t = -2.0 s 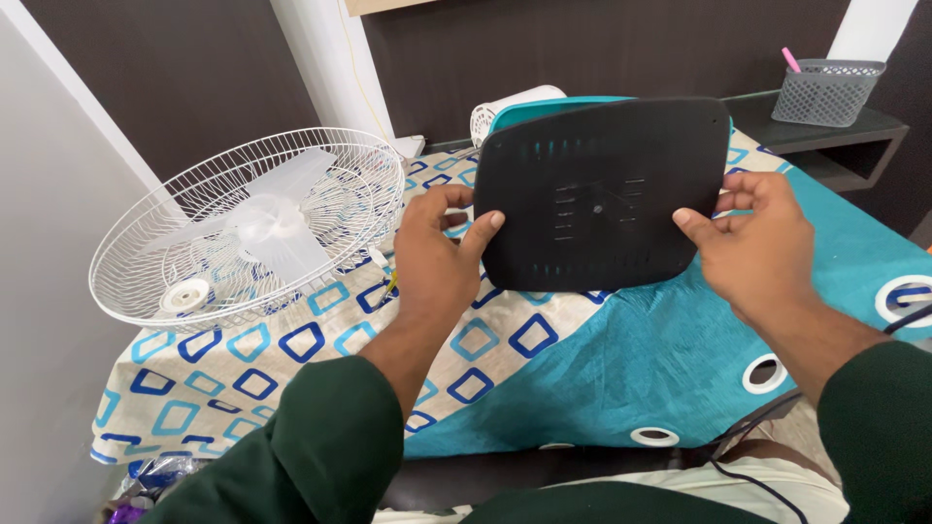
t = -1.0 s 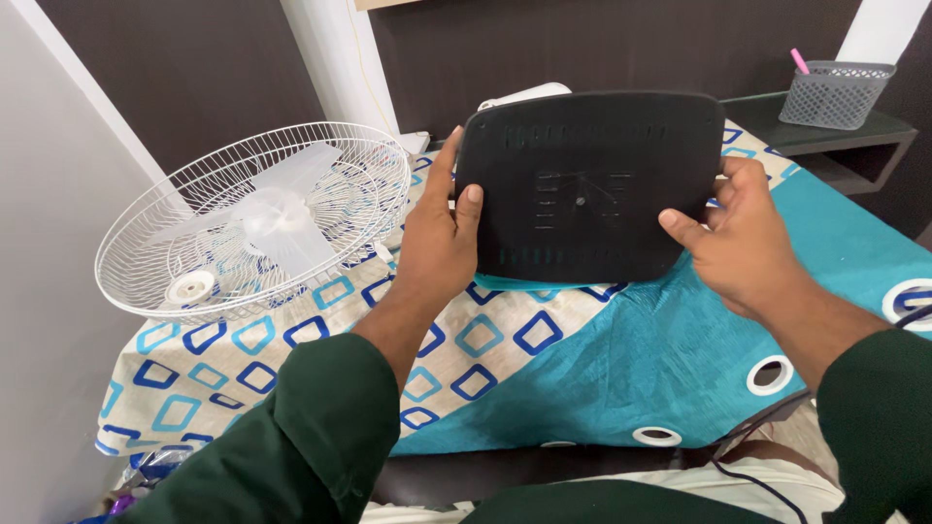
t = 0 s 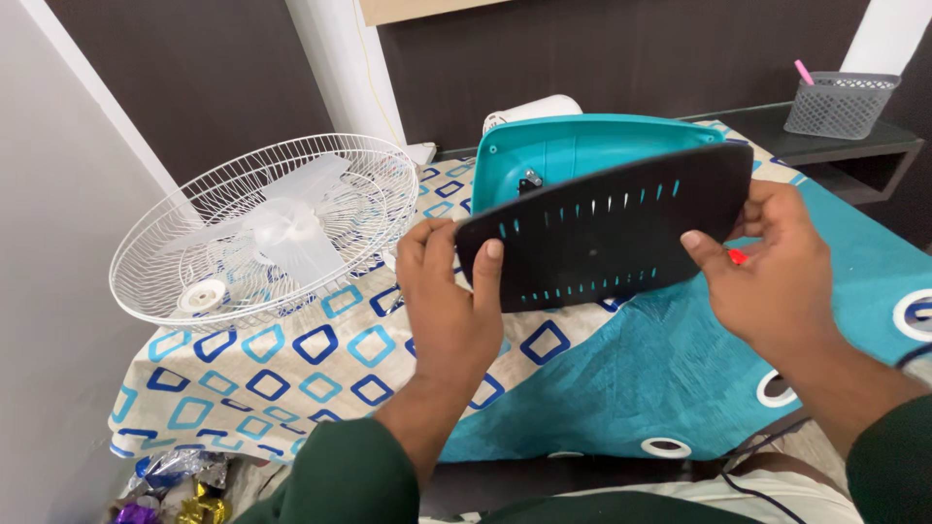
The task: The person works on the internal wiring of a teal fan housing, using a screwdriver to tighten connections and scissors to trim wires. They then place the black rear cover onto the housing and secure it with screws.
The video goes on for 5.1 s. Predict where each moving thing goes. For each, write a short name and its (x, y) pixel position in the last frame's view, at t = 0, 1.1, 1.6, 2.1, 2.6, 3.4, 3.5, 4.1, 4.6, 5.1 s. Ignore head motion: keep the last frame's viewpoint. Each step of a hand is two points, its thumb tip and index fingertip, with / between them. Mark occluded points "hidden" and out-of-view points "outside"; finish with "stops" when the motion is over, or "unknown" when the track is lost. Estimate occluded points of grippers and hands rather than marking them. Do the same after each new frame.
black vented cover: (600, 236) (593, 274) (588, 226) (596, 207) (599, 206) (594, 188) (592, 183) (598, 182) (593, 190) (586, 193)
teal fan housing: (582, 153) (582, 153) (582, 153) (582, 153) (588, 115) (581, 213) (580, 224) (575, 287) (471, 142) (510, 131)
left hand: (494, 245)/(461, 224) (482, 289)/(463, 260) (486, 273)/(464, 270) (503, 266)/(477, 265) (514, 236)/(462, 181) (471, 191)/(451, 156) (475, 188)/(448, 151) (502, 187)/(469, 172) (495, 191)/(480, 182) (477, 171)/(485, 171)
right hand: (689, 236)/(730, 199) (688, 295)/(687, 246) (662, 218)/(697, 155) (678, 190)/(736, 139) (687, 188)/(698, 168) (680, 166)/(708, 110) (683, 160)/(715, 98) (686, 157)/(720, 125) (674, 158)/(698, 126) (656, 169)/(687, 118)

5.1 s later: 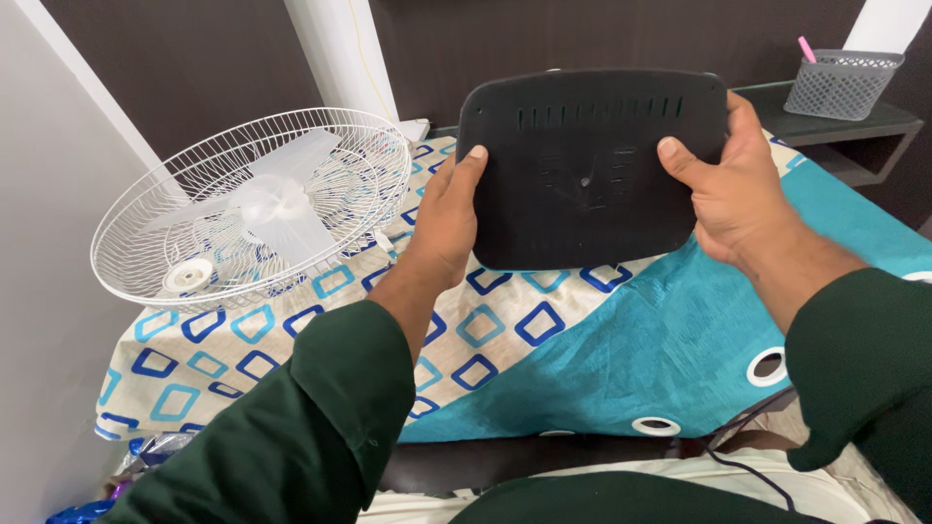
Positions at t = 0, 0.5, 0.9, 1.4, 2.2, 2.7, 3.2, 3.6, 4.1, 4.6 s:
black vented cover: (588, 172) (591, 180) (593, 183) (586, 189) (590, 187) (595, 189) (598, 188) (592, 187) (599, 193) (612, 185)
teal fan housing: (513, 97) (559, 83) (602, 82) (590, 90) (587, 89) (590, 91) (588, 89) (579, 90) (576, 98) (563, 93)
left hand: (476, 147)/(485, 149) (496, 149)/(487, 144) (505, 125)/(492, 147) (508, 124)/(484, 142) (526, 258)/(488, 221) (505, 152)/(476, 146) (541, 119)/(505, 129) (533, 237)/(489, 201) (533, 262)/(486, 224) (389, 285)/(372, 280)
right hand: (662, 147)/(695, 94) (702, 97)/(673, 102) (699, 90)/(674, 107) (643, 197)/(652, 168) (639, 245)/(645, 194) (690, 128)/(688, 117) (684, 91)/(690, 139) (627, 236)/(663, 188) (633, 249)/(693, 189) (446, 334)/(436, 306)

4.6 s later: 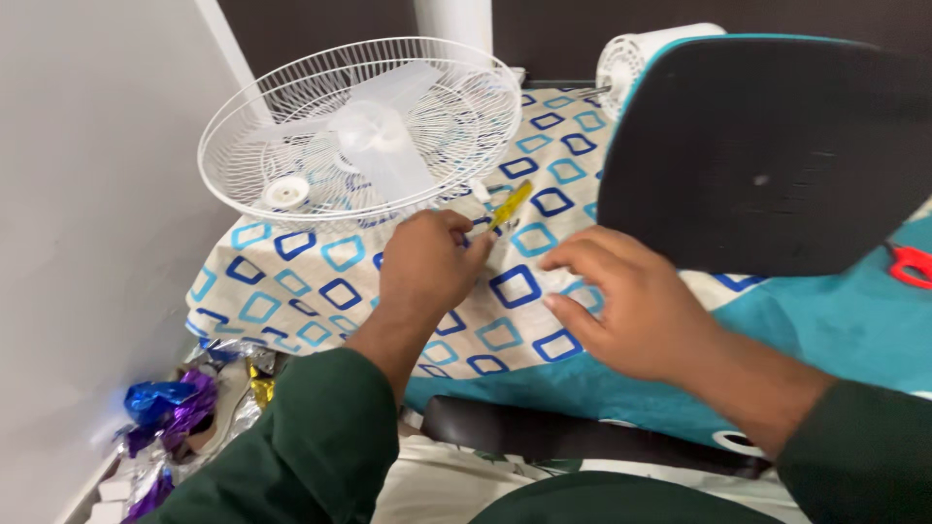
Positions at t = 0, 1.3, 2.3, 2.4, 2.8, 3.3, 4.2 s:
yellow screwdriver: (507, 208) (507, 208) (507, 208) (507, 208) (507, 208) (507, 208) (532, 202)
small silver screw: hidden (512, 228) (617, 247) (620, 249) (628, 246) (629, 248) (637, 236)
left hand: (488, 236)/(467, 227) (482, 233)/(480, 231) (582, 223)/(580, 170) (600, 239)/(606, 190) (618, 249)/(629, 198) (616, 248)/(628, 198) (519, 239)/(504, 232)
right hand: (556, 303)/(551, 270) (527, 223)/(533, 215) (615, 250)/(610, 241) (618, 251)/(613, 239) (624, 249)/(625, 240) (626, 244)/(641, 257) (635, 297)/(646, 309)

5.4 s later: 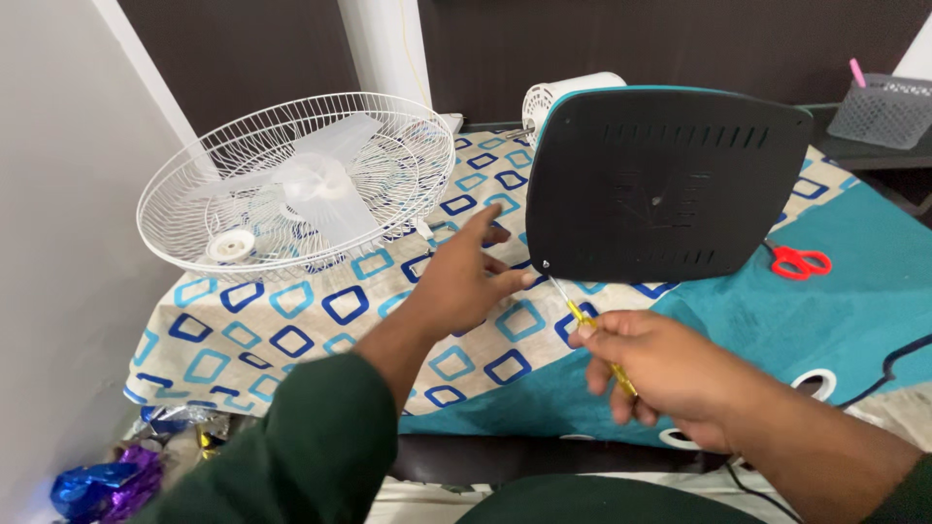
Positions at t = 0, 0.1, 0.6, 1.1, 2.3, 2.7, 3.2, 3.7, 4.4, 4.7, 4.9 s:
yellow screwdriver: (594, 335) (589, 337) (581, 332) (569, 321) (569, 325) (567, 325) (567, 325) (564, 315) (563, 312) (576, 332) (577, 352)
left hand: (526, 275)/(497, 206) (535, 279)/(517, 217) (547, 275)/(548, 236) (546, 270)/(547, 234) (540, 266)/(544, 231) (540, 266)/(542, 231) (539, 267)/(539, 229) (541, 268)/(541, 230) (540, 268)/(535, 226) (498, 253)/(502, 213) (426, 241)/(425, 228)
right hand: (577, 334)/(582, 358) (572, 329)/(575, 354) (558, 310)/(557, 329) (570, 298)/(559, 317) (567, 293)/(546, 312) (567, 289)/(551, 314) (567, 293)/(549, 312) (564, 284)/(554, 307) (566, 277)/(545, 293) (569, 290)/(553, 320) (562, 317)/(554, 341)

